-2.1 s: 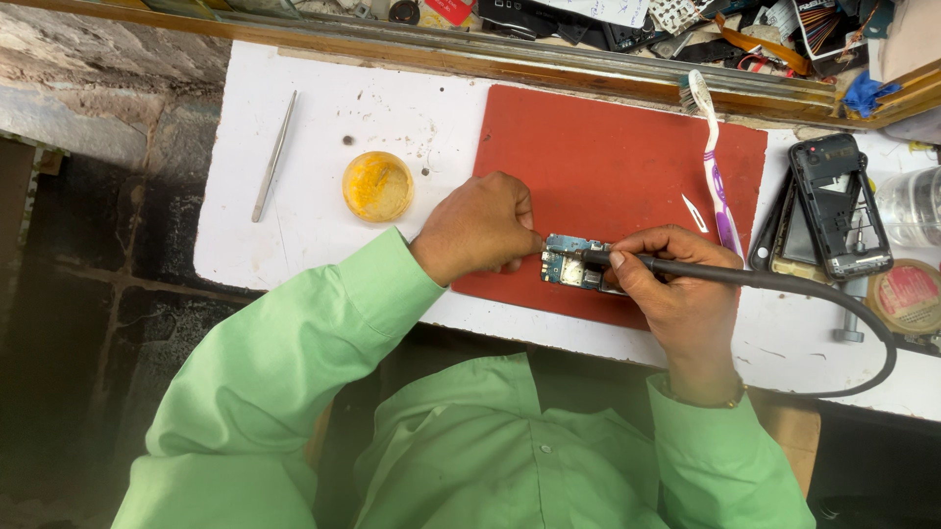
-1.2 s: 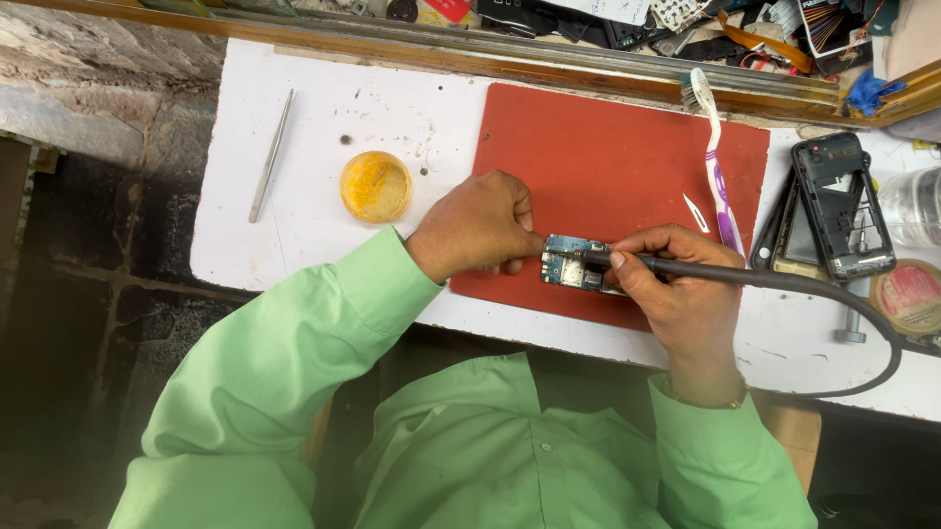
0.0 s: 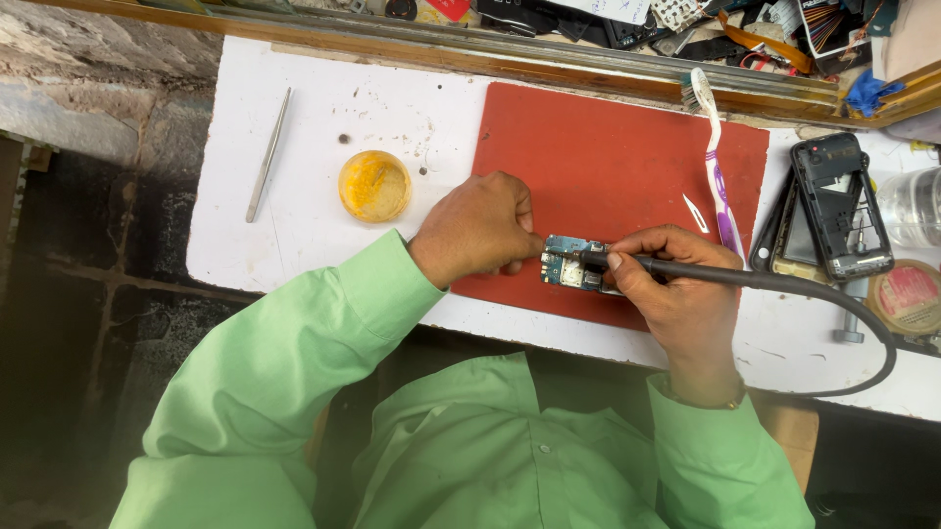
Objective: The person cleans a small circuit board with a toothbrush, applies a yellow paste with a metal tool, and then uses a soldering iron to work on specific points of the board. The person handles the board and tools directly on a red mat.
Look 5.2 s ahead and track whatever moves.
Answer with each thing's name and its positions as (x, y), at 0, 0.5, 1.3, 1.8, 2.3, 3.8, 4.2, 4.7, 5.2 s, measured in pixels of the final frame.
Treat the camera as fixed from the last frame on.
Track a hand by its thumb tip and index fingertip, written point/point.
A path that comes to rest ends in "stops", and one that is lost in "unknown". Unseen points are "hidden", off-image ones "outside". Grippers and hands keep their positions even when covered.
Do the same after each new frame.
black soldering iron: (669, 267) (670, 269) (669, 269) (669, 269) (776, 315) (698, 354) (689, 339) (686, 337) (672, 312)
left hand: (537, 246)/(518, 241) (537, 246)/(518, 242) (534, 245)/(518, 243) (536, 247)/(516, 244) (538, 245)/(517, 243) (549, 283)/(550, 242) (552, 291)/(551, 255) (555, 293)/(549, 256) (532, 264)/(528, 246)
right hand: (613, 255)/(618, 248) (614, 255)/(618, 248) (613, 256)/(618, 249) (615, 255)/(618, 250) (735, 294)/(730, 293) (645, 321)/(659, 306) (631, 310)/(639, 295) (626, 309)/(636, 295) (613, 291)/(621, 276)

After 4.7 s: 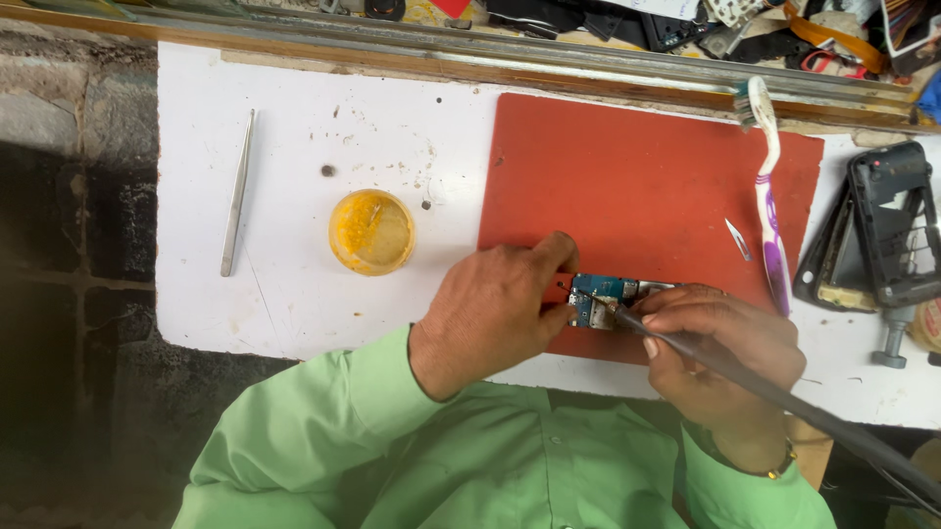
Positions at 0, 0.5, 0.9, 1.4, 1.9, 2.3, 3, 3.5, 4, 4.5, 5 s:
black soldering iron: (716, 361) (694, 324) (691, 315) (692, 317) (691, 322) (692, 319) (695, 313) (696, 315) (699, 312) (699, 293) (693, 286)
left hand: (569, 308)/(561, 269) (541, 274)/(535, 253) (533, 267)/(524, 244) (536, 265)/(525, 243) (536, 263)/(527, 243) (535, 262)/(527, 242) (537, 260)/(527, 242) (540, 261)/(530, 243) (540, 271)/(533, 243) (541, 257)/(534, 241) (546, 255)/(536, 240)
right hand: (648, 327)/(660, 314) (629, 300)/(639, 285) (615, 292)/(620, 277) (616, 296)/(621, 280) (614, 296)/(618, 282) (614, 294)/(618, 280) (623, 292)/(627, 274) (625, 293)/(629, 276) (629, 292)/(636, 277) (634, 273)/(638, 260) (625, 270)/(628, 261)

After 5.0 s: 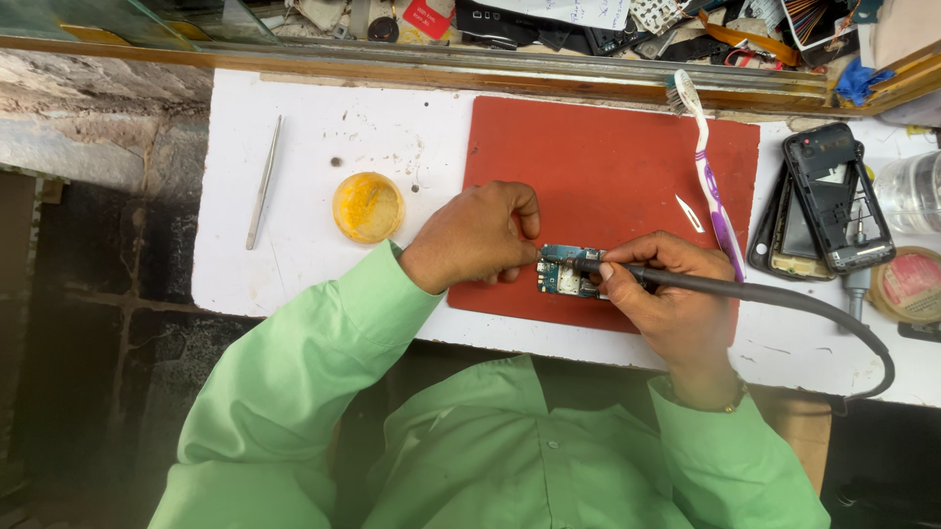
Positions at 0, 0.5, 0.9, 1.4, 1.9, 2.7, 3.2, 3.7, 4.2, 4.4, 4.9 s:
small phone circuit board: (594, 273) (594, 273) (594, 273) (594, 273) (594, 273) (612, 267) (625, 238) (615, 237) (614, 237) (615, 237) (572, 266)
black soldering iron: (669, 278) (669, 275) (672, 272) (803, 318) (917, 392) (844, 401) (694, 275) (675, 275) (669, 276) (664, 278) (628, 317)
left hand: (533, 253)/(524, 240) (533, 254)/(524, 240) (536, 253)/(526, 241) (531, 247)/(520, 231) (535, 288)/(521, 241) (566, 281)/(562, 228) (584, 231)/(596, 188) (557, 189)/(565, 186) (559, 188)/(566, 193) (559, 189)/(565, 193) (564, 189)/(555, 184)
right hand: (606, 266)/(609, 258) (607, 263)/(610, 258) (611, 261)/(613, 258) (771, 296)/(762, 287) (927, 393)/(893, 379) (834, 382)/(812, 368) (624, 251)/(659, 212) (609, 249)/(642, 214) (610, 249)/(643, 217) (609, 249)/(642, 219) (581, 289)/(603, 260)

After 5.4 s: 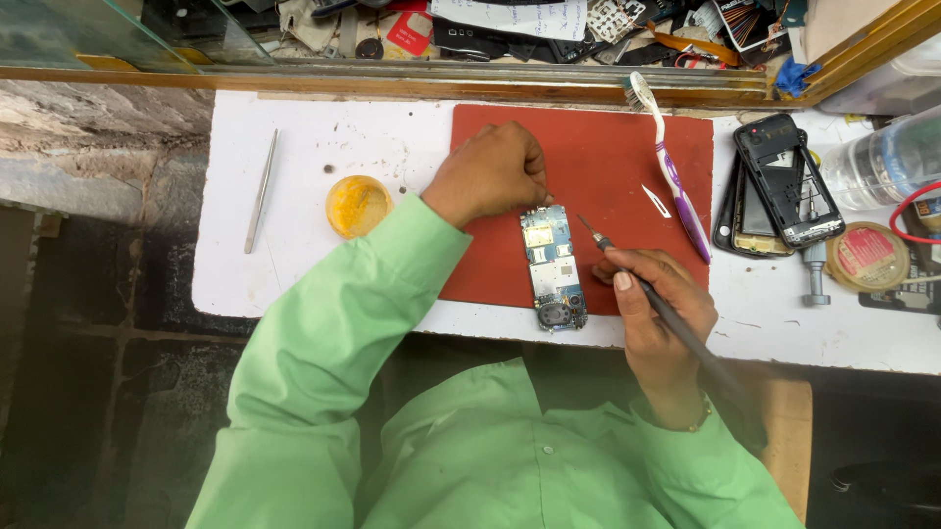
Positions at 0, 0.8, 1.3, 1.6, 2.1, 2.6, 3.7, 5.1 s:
black soldering iron: (657, 304) (629, 294) (626, 293) (627, 292) stops
right hand: (619, 272)/(615, 252) (593, 265)/(597, 247) (589, 265)/(591, 245) (586, 263)/(588, 244) (587, 261)/(592, 241) stops

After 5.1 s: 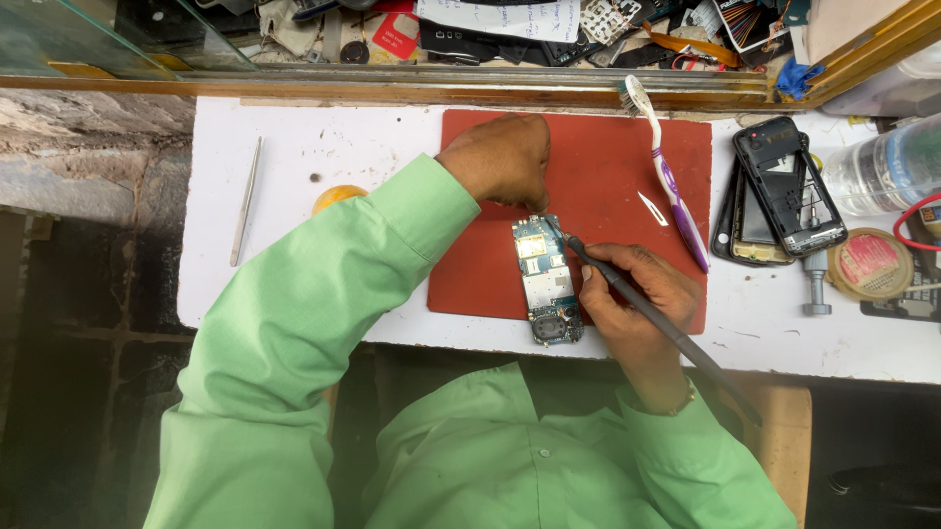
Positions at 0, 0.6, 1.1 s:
black soldering iron: (631, 295) (617, 309) (610, 307)

